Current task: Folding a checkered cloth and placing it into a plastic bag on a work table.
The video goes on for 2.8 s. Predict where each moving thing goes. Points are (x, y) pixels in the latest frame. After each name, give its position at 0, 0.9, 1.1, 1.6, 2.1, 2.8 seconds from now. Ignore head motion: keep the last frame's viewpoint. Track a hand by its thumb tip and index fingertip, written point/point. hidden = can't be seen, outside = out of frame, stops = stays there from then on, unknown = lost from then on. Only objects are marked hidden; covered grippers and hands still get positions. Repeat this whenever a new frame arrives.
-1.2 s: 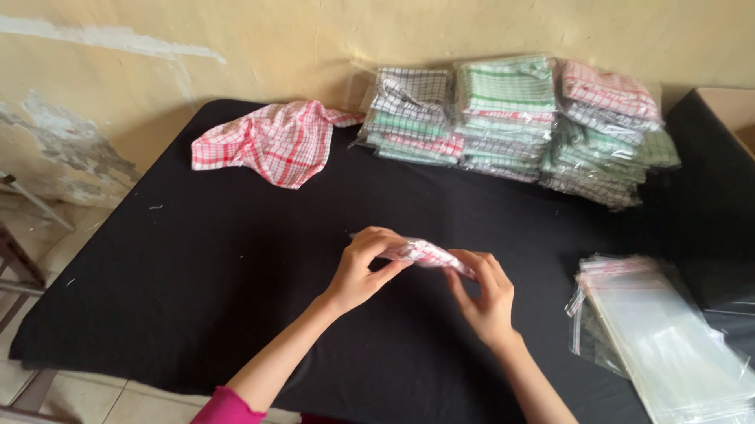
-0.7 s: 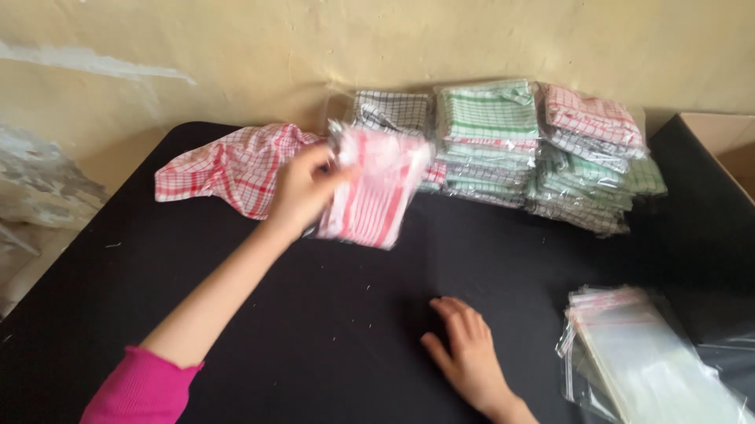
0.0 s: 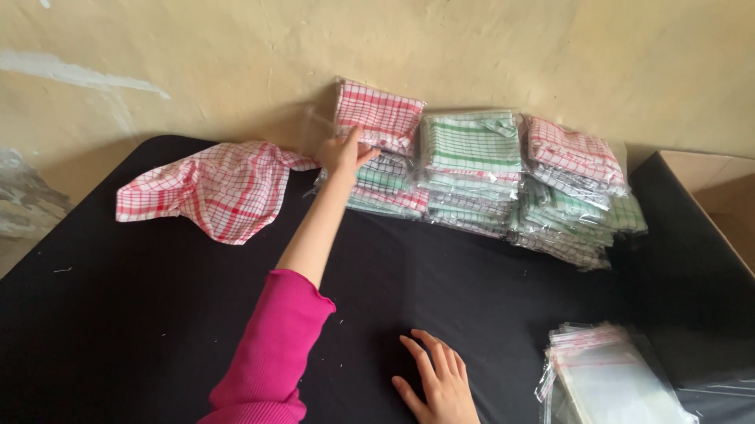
folded red checkered cloth in a clear plastic bag: (377, 118) (376, 141) stops
loose red and white checkered cloth: (218, 188) (218, 188) (218, 188) (218, 188) (275, 250) (390, 391)
left hand: (362, 125)/(361, 136) (416, 162)/(411, 137) (415, 168)/(421, 144) (291, 211)/(265, 184) (352, 317)/(351, 318) outside
right hand: (396, 378)/(404, 339) (394, 379)/(403, 343) (395, 378)/(402, 342) (399, 378)/(404, 337) (425, 357)/(424, 329) (444, 343)/(459, 313)

